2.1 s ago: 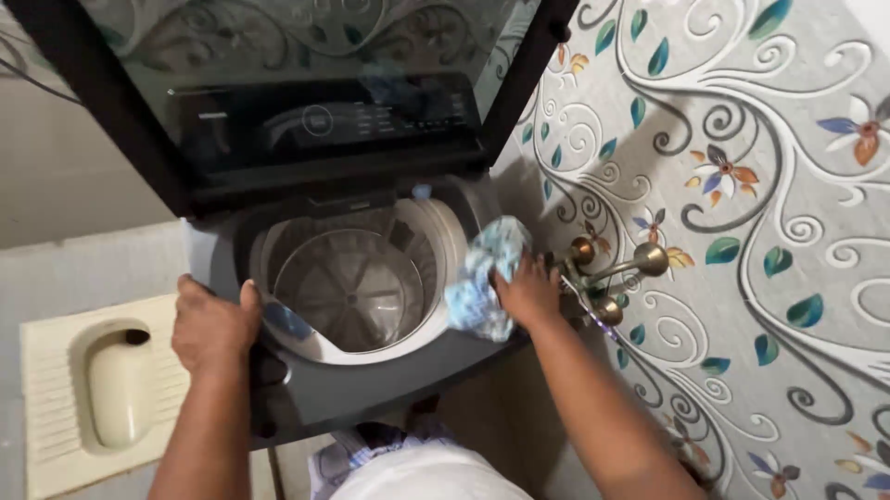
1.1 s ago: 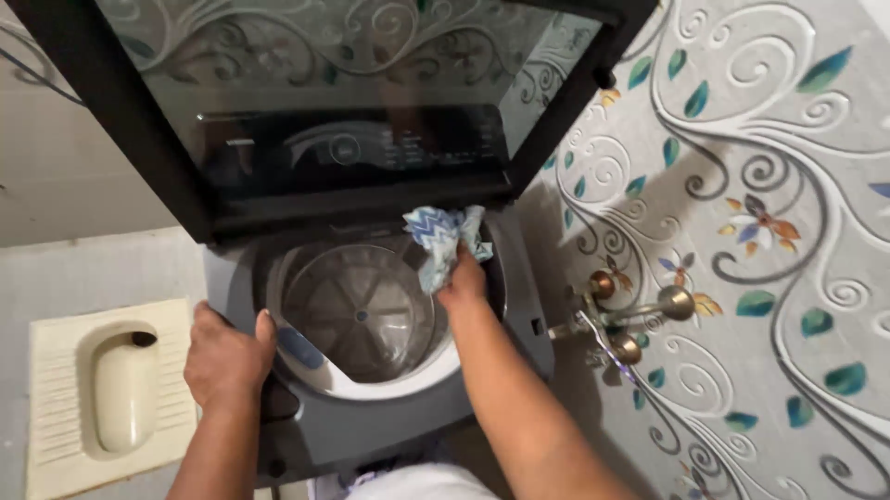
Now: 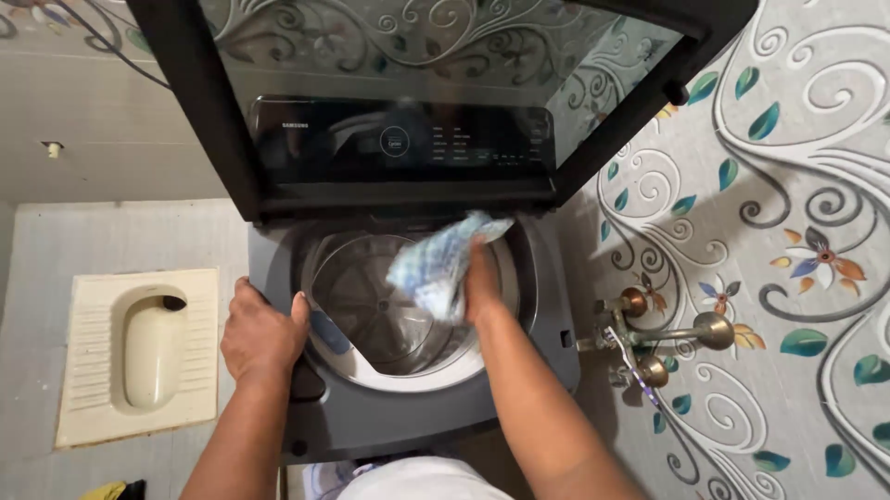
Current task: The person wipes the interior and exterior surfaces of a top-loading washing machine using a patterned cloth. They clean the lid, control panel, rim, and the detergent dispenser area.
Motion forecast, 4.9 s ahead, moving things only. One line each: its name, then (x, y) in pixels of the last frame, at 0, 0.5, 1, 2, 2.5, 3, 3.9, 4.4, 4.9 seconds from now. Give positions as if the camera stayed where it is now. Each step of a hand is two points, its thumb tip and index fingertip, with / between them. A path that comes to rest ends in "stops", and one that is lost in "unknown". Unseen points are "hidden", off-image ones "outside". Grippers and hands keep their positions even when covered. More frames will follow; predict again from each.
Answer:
blue and white zigzag cloth: (438, 264) (377, 288) (376, 269) (385, 301) (390, 359) (498, 308) (480, 379) (481, 385) (458, 343)
left hand: (301, 298)/(237, 283) (299, 303)/(237, 289) (299, 300)/(236, 287) (298, 299)/(235, 285) (297, 299)/(235, 285) (298, 305)/(238, 291) (292, 300)/(252, 281) (295, 300)/(256, 283) (391, 344)/(390, 347)
right hand: (465, 243)/(440, 248) (417, 240)/(399, 245) (428, 221)/(392, 230) (430, 244)/(401, 254) (415, 324)/(407, 322) (520, 278)/(508, 285) (548, 381)/(518, 381) (553, 368)/(522, 361) (557, 302)/(522, 293)

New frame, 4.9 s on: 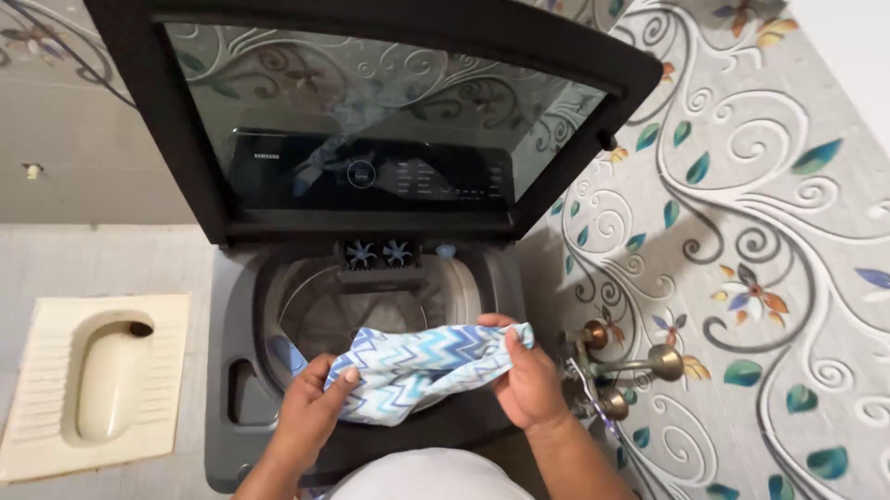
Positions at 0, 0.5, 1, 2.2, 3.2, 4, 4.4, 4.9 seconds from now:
blue and white zigzag cloth: (421, 368) (385, 387) (299, 340) (332, 267) (329, 264) (337, 265) (309, 319) (343, 310)
left hand: (356, 368)/(356, 371) (321, 424)/(326, 405) (285, 301)/(282, 332) (371, 286)/(353, 268) (374, 282)/(353, 270) (381, 275)/(361, 267) (311, 336)/(314, 336) (389, 308)/(383, 312)
right hand: (516, 327)/(483, 318) (485, 312)/(471, 309) (493, 317)/(515, 289) (483, 315)/(507, 288) stops

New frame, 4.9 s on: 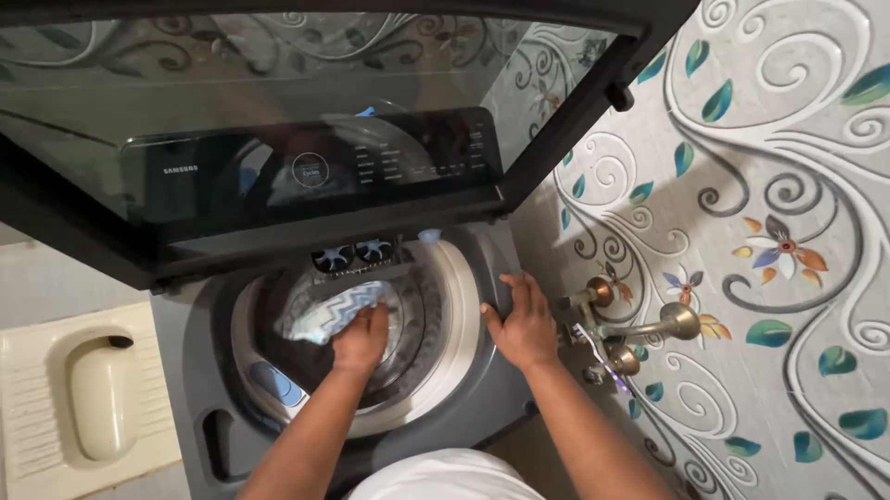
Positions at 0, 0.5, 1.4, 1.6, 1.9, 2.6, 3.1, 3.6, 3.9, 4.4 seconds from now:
blue and white zigzag cloth: (334, 312) (404, 284) (324, 288) (322, 294) (340, 281) (335, 278) (338, 270) (337, 267) (345, 278) (338, 274)
left hand: (383, 304)/(378, 306) (452, 283)/(447, 283) (372, 312)/(369, 290) (396, 305)/(394, 293) (418, 279)/(417, 268) (415, 266)/(403, 252) (412, 269)/(407, 252) (399, 281)/(394, 246) (375, 286)/(349, 245) (399, 277)/(393, 241)

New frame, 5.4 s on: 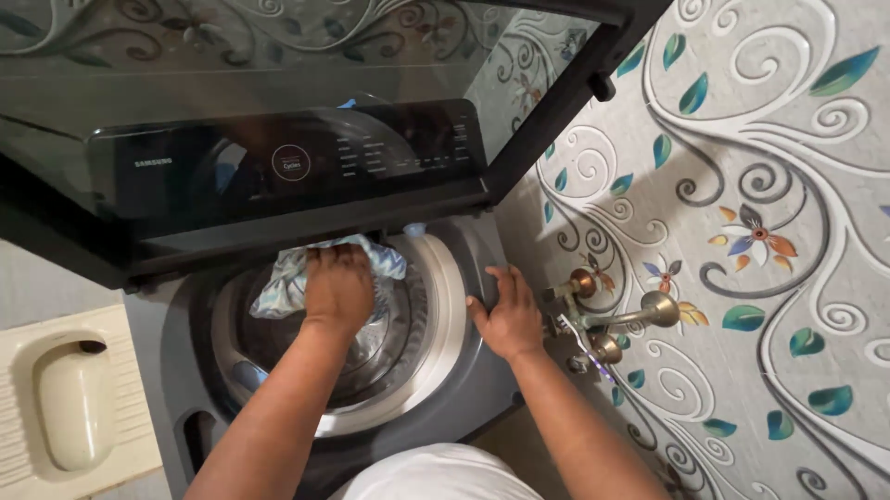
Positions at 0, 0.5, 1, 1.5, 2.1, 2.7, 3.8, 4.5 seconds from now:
blue and white zigzag cloth: (311, 278) (313, 277) (314, 277) (319, 278) (328, 277) (369, 360) (356, 254) (363, 280)
gray detergent dispenser drawer: (340, 254) (340, 254) (340, 254) (340, 254) (340, 254) (340, 254) (325, 269) (325, 268)
left hand: (365, 272)/(352, 240) (374, 280)/(361, 250) (372, 280)/(364, 254) (379, 269)/(367, 245) (376, 276)/(370, 255) (350, 367)/(346, 364) (296, 282)/(271, 277) (305, 279)/(298, 278)
right hand: (470, 298)/(493, 267) (469, 298)/(491, 267) (469, 298)/(491, 266) (470, 299)/(492, 266) (471, 297)/(493, 265) (475, 300)/(492, 272) (352, 237)/(355, 223) (351, 263)/(342, 251)

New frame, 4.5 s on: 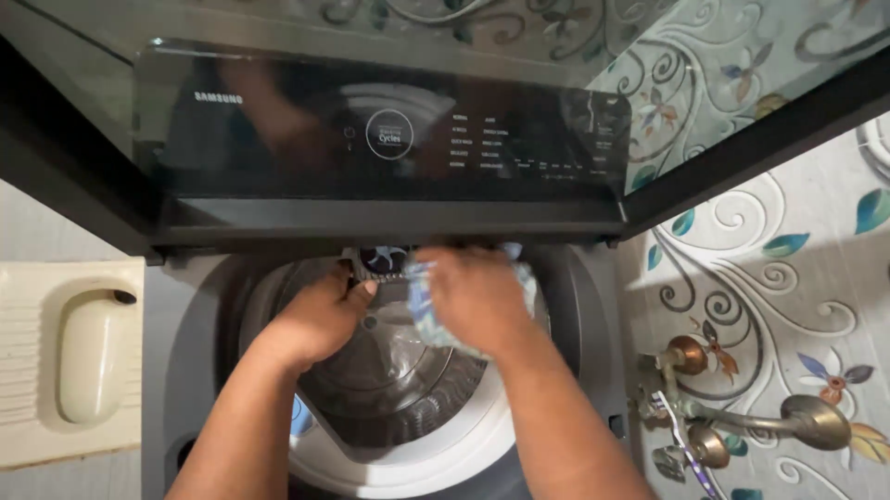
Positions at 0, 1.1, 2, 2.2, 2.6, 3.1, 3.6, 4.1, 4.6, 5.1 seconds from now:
blue and white zigzag cloth: (448, 303) (435, 305) (434, 298) (428, 301) (423, 310) (440, 305) (430, 319) (430, 320) (420, 305) (459, 318)
gray detergent dispenser drawer: (394, 269) (392, 274) (376, 275) (379, 278) (389, 272) (379, 274) (379, 271) (379, 269) (377, 267) (412, 274)
left hand: (373, 283)/(360, 276) (365, 285)/(363, 273) (357, 293)/(359, 280) (354, 292)/(357, 286) (369, 297)/(355, 282) (358, 284)/(356, 282) (357, 284)/(356, 279) (359, 281)/(358, 280) (363, 273)/(361, 277) (372, 273)/(357, 278)
right hand: (438, 278)/(428, 258) (426, 280)/(424, 263) (397, 285)/(395, 270) (395, 290)/(390, 274) (406, 304)/(398, 281) (385, 301)/(390, 284) (386, 303)/(394, 289) (385, 301)/(391, 286) (373, 305)/(386, 281) (466, 288)/(471, 270)

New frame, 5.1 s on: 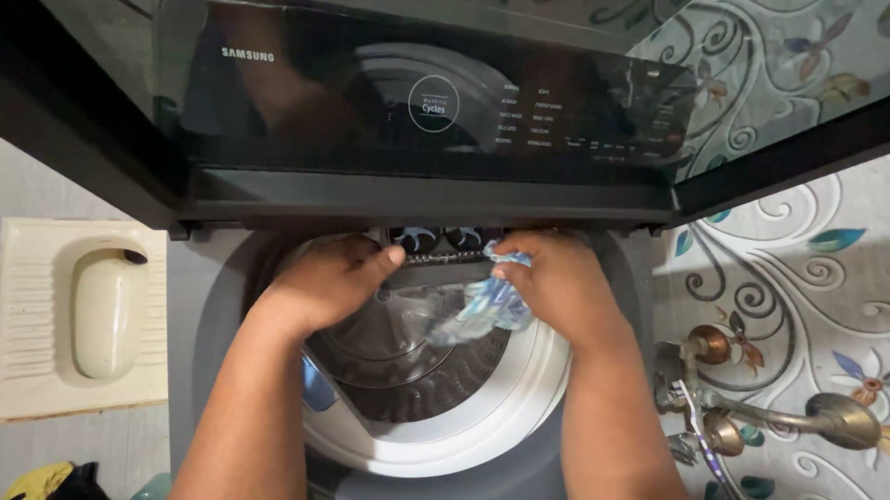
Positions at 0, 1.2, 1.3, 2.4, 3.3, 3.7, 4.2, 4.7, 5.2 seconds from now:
blue and white zigzag cloth: (487, 303) (507, 310) (507, 312) (400, 302) (394, 308) (394, 314) (396, 309) (411, 317) (458, 311)
gray detergent dispenser drawer: (438, 254) (438, 248) (438, 245) (434, 250) (430, 245) (432, 245) (434, 244) (413, 252) (438, 249)
left hand: (399, 253)/(379, 256) (402, 283)/(370, 262) (402, 284)/(369, 261) (370, 273)/(376, 272) (370, 270)/(375, 266) (371, 267)/(375, 265) stops
right hand: (495, 272)/(500, 253) (523, 280)/(530, 260) (526, 281)/(533, 262) (393, 309)/(382, 249) (401, 307)/(389, 260) (405, 310)/(388, 261) (403, 311)/(395, 263) (423, 312)/(440, 256) (481, 293)/(500, 244)

